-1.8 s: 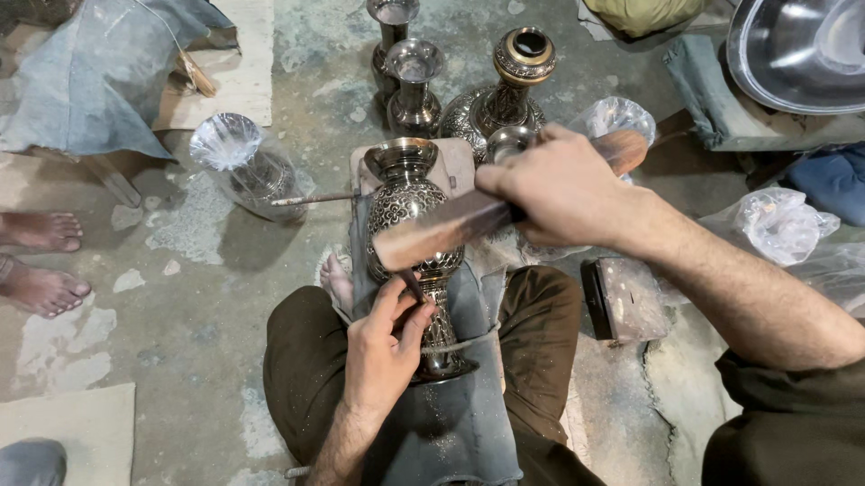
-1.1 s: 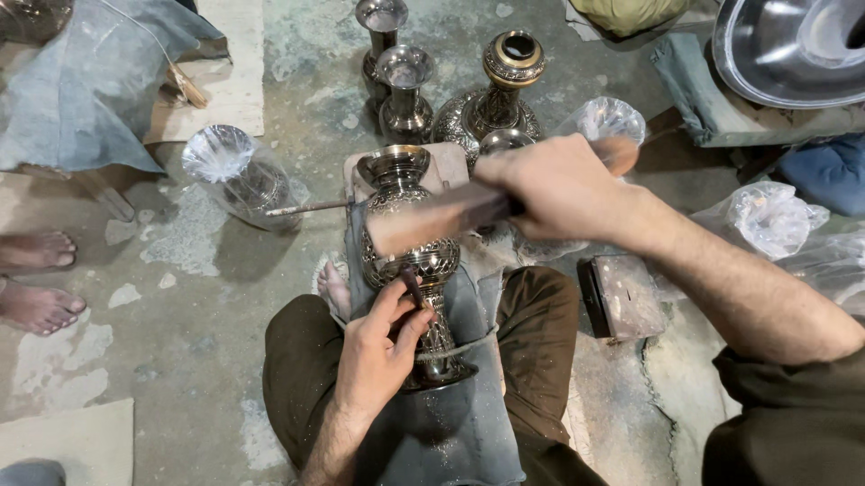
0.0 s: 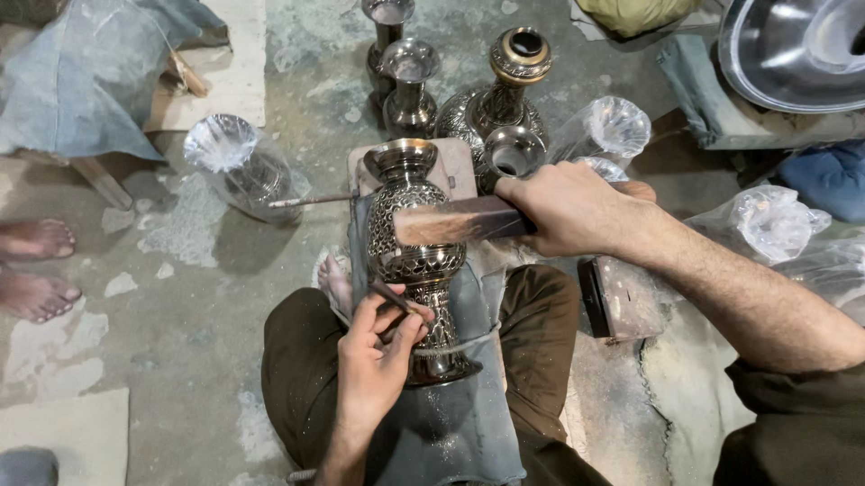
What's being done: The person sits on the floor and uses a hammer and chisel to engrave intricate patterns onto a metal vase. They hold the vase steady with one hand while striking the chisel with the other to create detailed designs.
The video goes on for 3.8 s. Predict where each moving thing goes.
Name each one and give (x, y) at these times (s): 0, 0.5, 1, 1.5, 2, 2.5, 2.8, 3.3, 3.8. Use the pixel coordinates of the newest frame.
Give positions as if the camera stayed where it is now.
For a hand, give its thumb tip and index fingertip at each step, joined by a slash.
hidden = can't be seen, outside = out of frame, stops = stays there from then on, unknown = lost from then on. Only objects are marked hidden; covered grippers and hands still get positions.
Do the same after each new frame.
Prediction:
wooden mallet stick: (508, 216) (432, 215) (436, 219) (418, 210) (418, 190) (454, 214) (452, 205) (461, 211) (472, 206)
left hand: (416, 318)/(404, 288) (411, 325)/(392, 303) (410, 324)/(387, 296) (410, 325)/(386, 294) (411, 323)/(390, 293) (412, 322)/(394, 291) (414, 321)/(399, 292) (415, 320)/(404, 286) (415, 317)/(409, 283)
right hand: (519, 235)/(512, 201) (461, 214)/(432, 196) (449, 209)/(423, 197) (431, 227)/(415, 199) (457, 216)/(436, 191) (471, 220)/(447, 191) (479, 220)/(460, 195) (465, 212)/(451, 191) (484, 212)/(463, 182)

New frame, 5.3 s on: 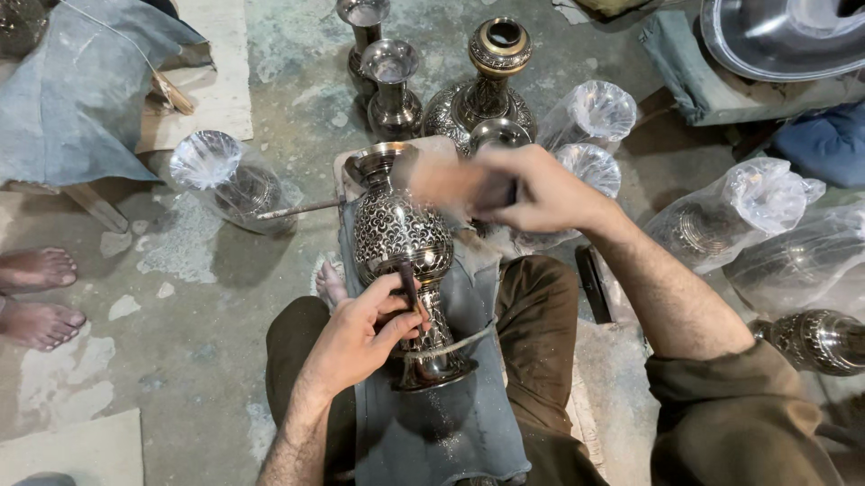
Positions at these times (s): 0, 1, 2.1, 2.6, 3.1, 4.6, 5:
wooden mallet stick: (492, 186) (504, 221) (477, 208) (403, 212) (430, 210) (409, 209) (418, 196)
small metal chisel: (411, 288) (413, 289) (384, 319) (380, 316) (384, 314) (388, 313) (392, 311)
left hand: (415, 316)/(418, 285) (415, 317)/(418, 288) (408, 334)/(387, 308) (406, 334)/(382, 309) (407, 333)/(390, 305) (411, 335)/(394, 305) (412, 333)/(398, 304)
right hand: (482, 217)/(475, 186) (515, 236)/(501, 207) (487, 220)/(479, 196) (445, 215)/(410, 201) (446, 212)/(421, 197) (435, 217)/(408, 197) (451, 210)/(425, 195)

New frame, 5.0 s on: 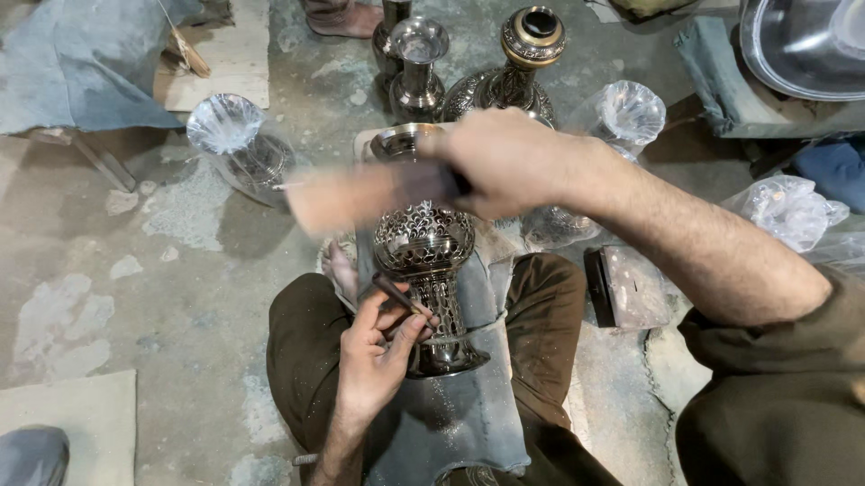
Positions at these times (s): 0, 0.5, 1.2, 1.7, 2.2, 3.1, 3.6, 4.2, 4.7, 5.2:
wooden mallet stick: (439, 181) (462, 197) (493, 209) (429, 191) (518, 211) (459, 216) (468, 215) (469, 203) (484, 213) (581, 321)
small metal chisel: (400, 296) (403, 294) (404, 296) (395, 304) (411, 304) (398, 310) (402, 305) (404, 301) (405, 299) (416, 284)
right hand: (472, 198)/(447, 181) (478, 203)/(454, 179) (510, 209)/(491, 189) (472, 207)/(442, 193) (514, 230)/(520, 208) (489, 232)/(469, 199) (486, 216)/(464, 190) (487, 209)/(465, 188) (486, 220)/(472, 191) (497, 352)/(504, 329)

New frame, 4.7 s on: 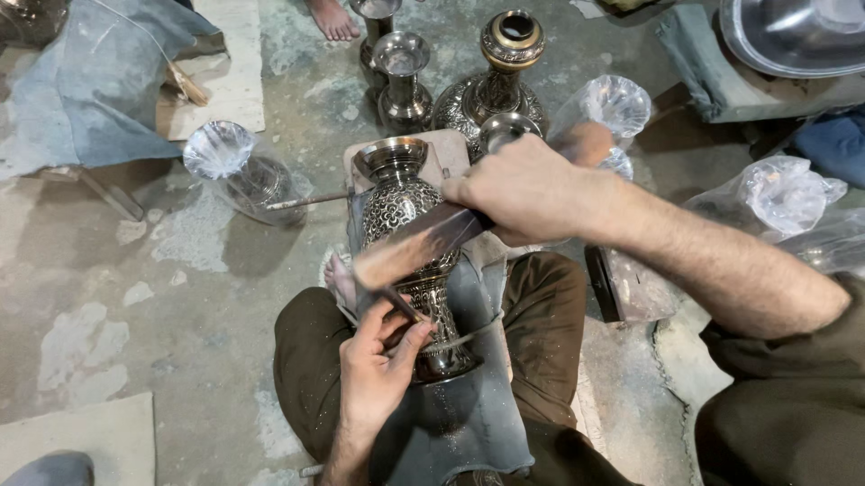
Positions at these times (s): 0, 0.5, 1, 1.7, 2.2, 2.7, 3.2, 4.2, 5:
wooden mallet stick: (473, 217) (580, 317) (512, 229) (493, 219) (478, 208) (478, 210) (486, 213) (501, 216) (503, 202)
small metal chisel: (404, 306) (412, 291) (422, 283) (418, 289) (419, 286) (421, 288) (424, 284) (411, 284) (388, 280)
left hand: (421, 328)/(406, 299) (424, 316)/(418, 288) (429, 317)/(421, 284) (433, 314)/(422, 285) (433, 314)/(420, 284) (432, 317)/(412, 282) (433, 314)/(413, 280) (425, 308)/(417, 279) (404, 300)/(396, 271)
right hand: (476, 224)/(460, 196) (497, 353)/(504, 331) (511, 257)/(509, 228) (491, 248)/(492, 215) (482, 246)/(471, 213) (500, 246)/(486, 214) (494, 245)/(489, 218) (504, 249)/(498, 215) (498, 237)/(499, 203)

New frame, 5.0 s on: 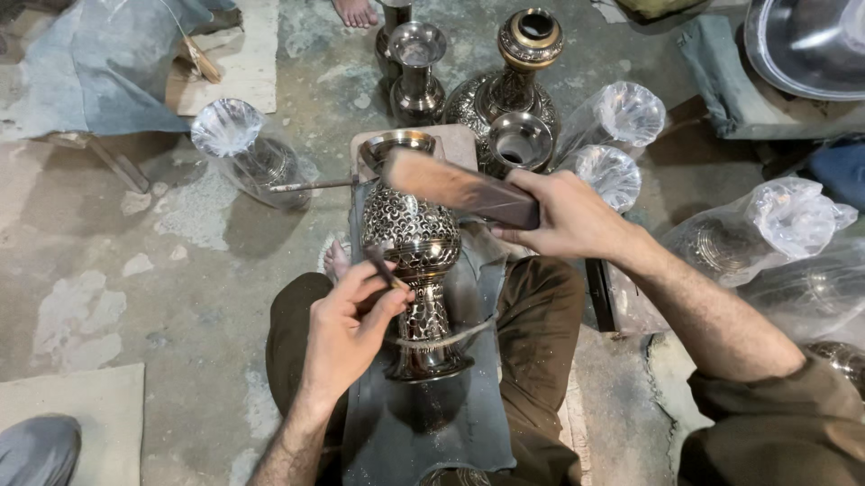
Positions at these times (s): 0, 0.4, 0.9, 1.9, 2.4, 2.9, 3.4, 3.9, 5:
wooden mallet stick: (507, 203) (507, 209) (493, 180) (511, 198) (493, 205) (499, 206) (474, 207) (493, 190) (512, 214)
small metal chisel: (385, 271) (405, 279) (407, 277) (414, 277) (417, 272) (420, 271) (396, 278) (414, 272) (422, 272)
left hand: (399, 292)/(394, 264) (423, 295)/(411, 278) (421, 294)/(403, 268) (426, 292)/(409, 266) (427, 293)/(412, 269) (427, 295)/(420, 267) (412, 297)/(402, 276) (423, 299)/(414, 268) (427, 301)/(417, 269)
right hand: (499, 237)/(503, 204) (527, 228)/(519, 197) (495, 215)/(500, 179) (525, 211)/(521, 186) (514, 224)/(505, 197) (514, 224)/(508, 202) (484, 217)/(479, 190) (474, 225)/(487, 192) (505, 234)/(500, 201)

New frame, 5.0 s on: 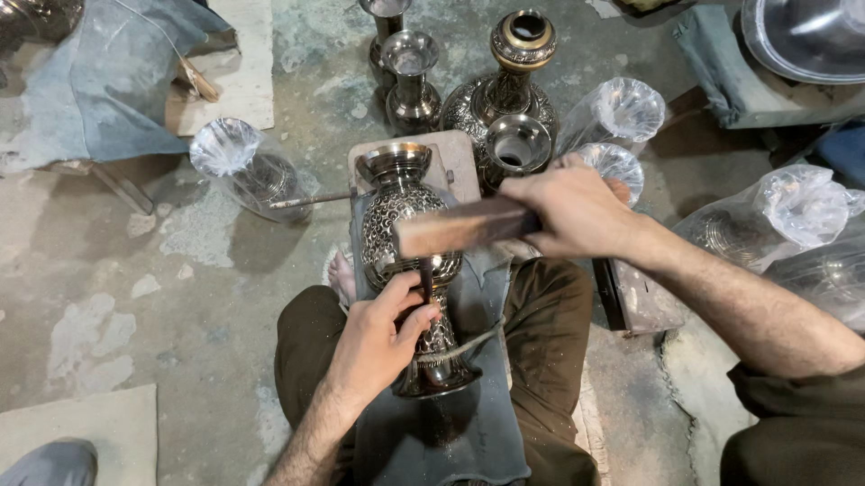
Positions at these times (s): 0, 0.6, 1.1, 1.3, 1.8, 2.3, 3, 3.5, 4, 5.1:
wooden mallet stick: (514, 217) (521, 196) (528, 213) (524, 216) (501, 191) (496, 176) (513, 213) (525, 211) (527, 223) (525, 179)
left hand: (432, 309)/(421, 278) (432, 306)/(424, 275) (438, 307)/(434, 271) (438, 306)/(428, 275) (432, 305)/(417, 282) (429, 314)/(422, 285) (435, 314)/(426, 281) (435, 318)/(430, 288) (435, 321)/(435, 287) (434, 312)/(432, 274)
right hand: (507, 237)/(501, 205) (518, 238)/(511, 206) (521, 236)/(518, 206) (534, 235)/(530, 205) (503, 217)/(498, 191) (485, 237)/(479, 200) (504, 252)/(496, 218) (510, 250)/(501, 217) (515, 257)/(513, 227) (508, 237)/(513, 208)

